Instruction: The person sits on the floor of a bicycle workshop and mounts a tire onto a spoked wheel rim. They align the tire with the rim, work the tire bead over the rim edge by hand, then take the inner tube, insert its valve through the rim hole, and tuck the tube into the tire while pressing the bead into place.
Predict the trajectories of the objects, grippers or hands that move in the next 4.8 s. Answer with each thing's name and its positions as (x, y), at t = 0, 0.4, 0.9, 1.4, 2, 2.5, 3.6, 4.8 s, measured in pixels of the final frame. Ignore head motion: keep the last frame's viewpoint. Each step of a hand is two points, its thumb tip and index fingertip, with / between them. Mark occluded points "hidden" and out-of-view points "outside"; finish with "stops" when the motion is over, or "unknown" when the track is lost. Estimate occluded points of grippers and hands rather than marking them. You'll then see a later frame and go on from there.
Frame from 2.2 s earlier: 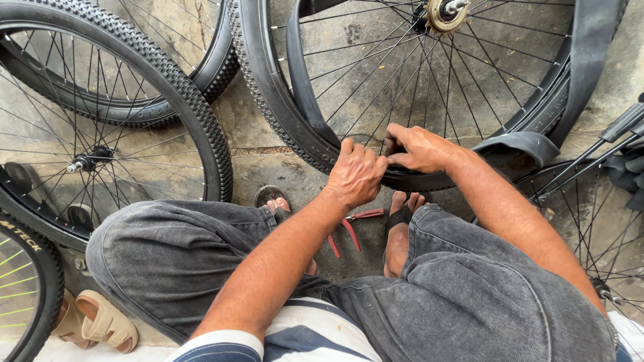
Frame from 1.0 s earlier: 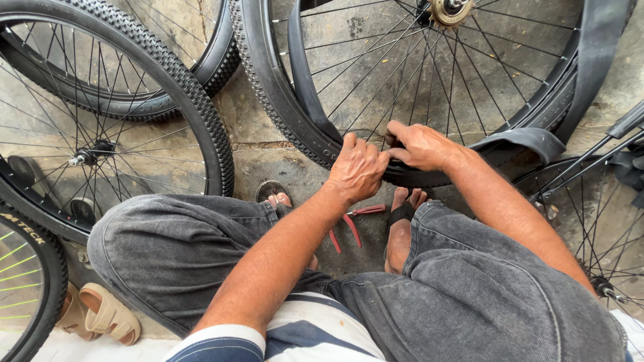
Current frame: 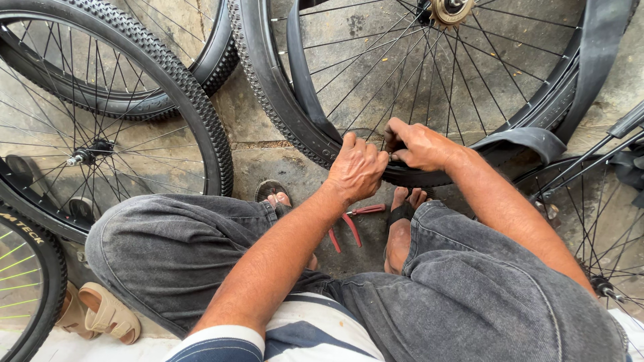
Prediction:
spoked wheel with black tire and brass sprocket: (435, 20) (435, 20) (435, 20) (434, 20) (433, 14) (416, 32) (395, 74) (392, 75)
gray rubber inner tube: (598, 58) (597, 59) (597, 60) (596, 59) (596, 50) (572, 105) (549, 141) (554, 142)
left hand: (379, 168)/(373, 161) (379, 169)/(374, 161) (379, 171)/(375, 159) (378, 169)/(376, 152) (366, 177)/(368, 160) (335, 200)/(336, 188) (324, 209)/(324, 205) (325, 202)/(326, 196)
right hand: (393, 156)/(390, 137) (390, 154)/(392, 136) (389, 152)/(391, 136) (384, 145)/(392, 133) (393, 156)/(398, 138) (393, 163)/(397, 155) (341, 202)/(352, 175) (337, 232)/(352, 213)

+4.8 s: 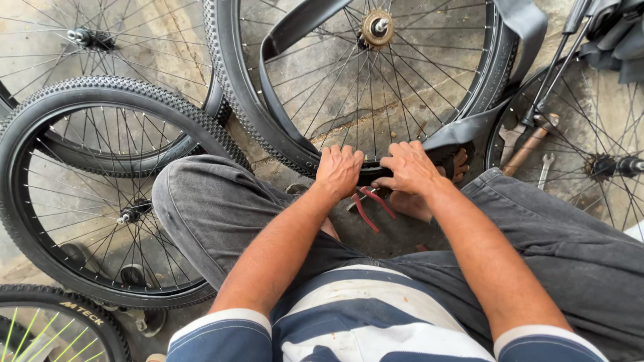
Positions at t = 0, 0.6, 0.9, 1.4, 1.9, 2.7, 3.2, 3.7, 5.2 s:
spoked wheel with black tire and brass sprocket: (371, 34) (373, 32) (373, 31) (373, 33) (373, 32) (372, 33) (371, 18) outside (375, 3)
gray rubber inner tube: (523, 22) (520, 22) (521, 18) (522, 20) (520, 20) (522, 22) (519, 18) outside outside
left hand: (354, 169)/(353, 163) (359, 174)/(356, 160) (358, 165)/(355, 158) (357, 163)/(355, 158) (358, 165)/(356, 159) (358, 165)/(356, 159) (354, 152)/(353, 142) (340, 137)/(330, 107) (348, 140)/(348, 138)
right hand: (375, 187)/(382, 166) (373, 170)/(372, 153) (371, 171)/(370, 150) (362, 172)/(364, 148) (367, 176)/(368, 148) (366, 176)/(372, 146) (367, 169)/(369, 151) (416, 142)/(428, 142) (348, 127)/(350, 121)

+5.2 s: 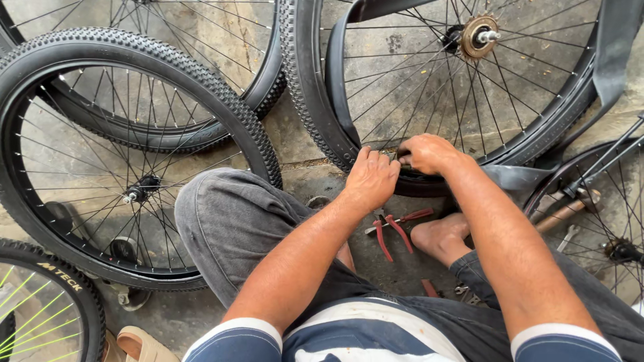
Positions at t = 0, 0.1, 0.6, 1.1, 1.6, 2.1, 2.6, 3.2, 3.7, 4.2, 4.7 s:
spoked wheel with black tire and brass sprocket: (467, 38) (468, 38) (466, 39) (465, 40) (460, 37) (467, 32) (468, 20) (461, 35) stops
gray rubber inner tube: (614, 50) (614, 51) (611, 57) (613, 59) outside (610, 76) (638, 76) (611, 56) (613, 45) (614, 46) (613, 60)
left hand: (391, 173)/(390, 170) (391, 173)/(390, 168) (391, 172)/(389, 171) (389, 172)/(388, 169) (387, 167)/(389, 161) (392, 181)/(388, 168) (406, 157)/(383, 155) (383, 191)/(384, 168) (383, 189)/(383, 166) (385, 186)/(385, 165) (371, 154)/(371, 154)
right hand: (396, 160)/(397, 153) (392, 159)/(399, 155) (390, 154)/(402, 154) (389, 161)/(400, 157) (390, 156)/(396, 152) (402, 224)/(401, 216) (427, 181)/(431, 169) (407, 175)/(405, 164) (397, 154)/(391, 148) (387, 154)/(396, 152) (385, 151)/(392, 139)

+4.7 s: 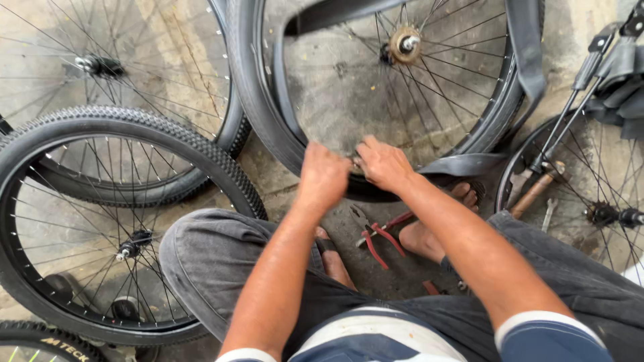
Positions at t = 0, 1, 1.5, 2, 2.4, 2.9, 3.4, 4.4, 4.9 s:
spoked wheel with black tire and brass sprocket: (397, 48) (401, 58) (399, 59) stops
gray rubber inner tube: (525, 45) (515, 89) (466, 71) (463, 78) (464, 77) (463, 77) (458, 80) (474, 83) (468, 86)
left hand: (343, 169)/(343, 168) (330, 167)/(331, 165) (316, 164)/(316, 162) (302, 155)/(303, 148) (325, 170)/(335, 155) (342, 180)/(343, 177) (336, 174)/(334, 176) (347, 180)/(350, 175) (346, 181)/(346, 182)
right hand: (355, 163)/(359, 151) (372, 193)/(362, 166) (441, 187)/(445, 176) (396, 207)/(402, 199) (407, 166)/(412, 144) (386, 174)/(370, 170) (360, 206)/(358, 180) (382, 175)/(379, 147) (376, 184)/(377, 175)

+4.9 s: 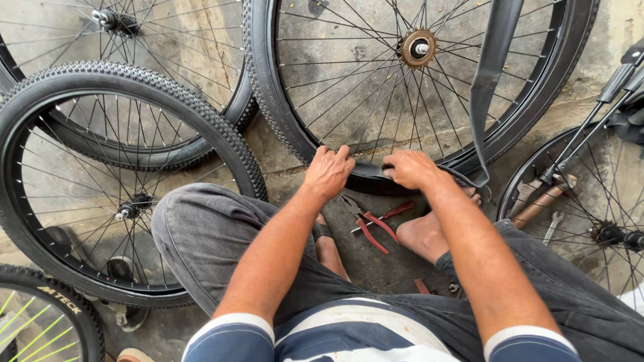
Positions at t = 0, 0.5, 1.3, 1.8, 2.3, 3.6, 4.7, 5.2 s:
gray rubber inner tube: (485, 82) (481, 90) (495, 44) outside outside (284, 32) (322, 14) (314, 17)
left hand: (348, 167)/(348, 168) (345, 169)/(345, 169) (312, 135)/(309, 131) (398, 180)/(404, 166) (316, 92)/(305, 74) (276, 110)/(268, 82) (381, 184)/(383, 179) (375, 177)/(374, 178)
right hand: (378, 174)/(381, 165) (365, 204)/(377, 174) (372, 197)/(374, 177) (428, 197)/(425, 164) (444, 187)/(445, 165) (401, 187)/(408, 150) (409, 178)/(414, 169) (441, 193)/(442, 175)

